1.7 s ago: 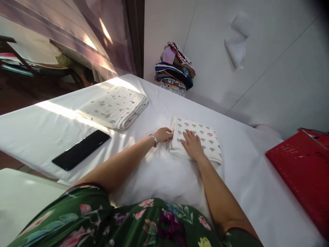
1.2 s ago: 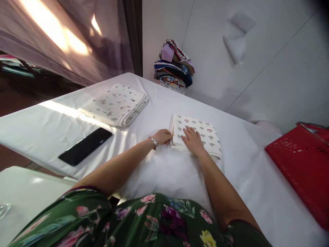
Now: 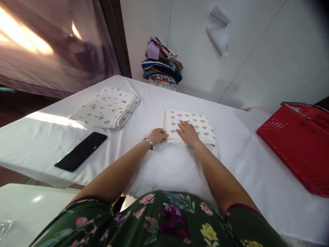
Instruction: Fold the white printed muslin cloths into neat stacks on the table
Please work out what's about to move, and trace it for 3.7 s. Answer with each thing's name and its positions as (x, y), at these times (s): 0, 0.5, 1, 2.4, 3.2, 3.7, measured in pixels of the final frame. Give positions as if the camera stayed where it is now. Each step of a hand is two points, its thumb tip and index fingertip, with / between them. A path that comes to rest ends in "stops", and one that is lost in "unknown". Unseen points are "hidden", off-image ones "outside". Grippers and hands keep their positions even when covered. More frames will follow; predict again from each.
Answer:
white mushroom-print muslin cloth: (189, 128) (187, 128) (188, 128) (182, 132) stops
left hand: (168, 135)/(166, 136) (173, 135)/(166, 128) (173, 137)/(169, 126) (189, 156)/(188, 156) (177, 147)/(178, 144) (156, 127)/(155, 123)
right hand: (178, 130)/(177, 125) (197, 121)/(197, 118) (204, 128)/(211, 124) (197, 141)/(195, 136) stops

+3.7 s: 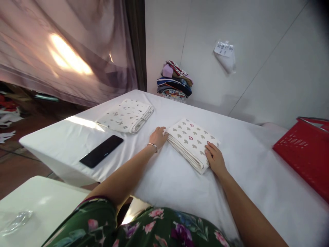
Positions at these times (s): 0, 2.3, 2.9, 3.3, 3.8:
white mushroom-print muslin cloth: (192, 141) (189, 141) (201, 149) (214, 153) (216, 153)
right hand: (206, 151)/(204, 146) (215, 140)/(217, 136) (217, 144)/(217, 144) (233, 156)/(228, 160) (230, 149)/(228, 150)

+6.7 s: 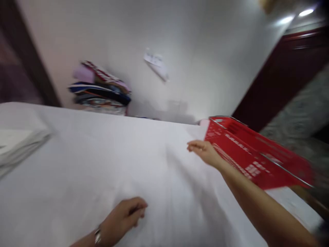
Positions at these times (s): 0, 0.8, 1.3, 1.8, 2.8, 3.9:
white cactus-print muslin cloth: (18, 148) outside outside (73, 215) (59, 233) (79, 202)
left hand: (143, 211)/(145, 215) outside (24, 168)/(34, 158) outside/(95, 236) (59, 237)/outside (26, 189)/(34, 184)
right hand: (193, 148)/(189, 146) (119, 223)/(118, 227) (109, 220)/(110, 224) outside (127, 217)/(126, 217) (156, 179)/(160, 171)

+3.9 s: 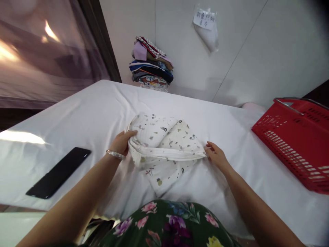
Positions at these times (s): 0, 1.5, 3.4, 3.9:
white cactus-print muslin cloth: (166, 148) (174, 157) (196, 132) (172, 133)
left hand: (138, 133)/(138, 131) (145, 174)/(157, 164) (134, 99)/(136, 93) (151, 142)/(152, 136)
right hand: (205, 148)/(206, 143) (204, 148)/(206, 140) (280, 86)/(287, 69) (210, 146)/(207, 141)

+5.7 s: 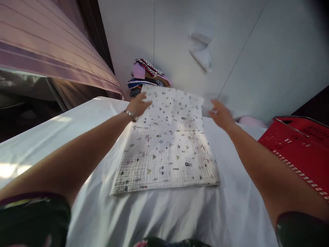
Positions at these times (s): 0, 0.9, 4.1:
white cactus-print muslin cloth: (167, 141) (162, 150) (206, 182)
right hand: (211, 111)/(214, 103) (215, 170)/(218, 173) (136, 204)/(135, 185)

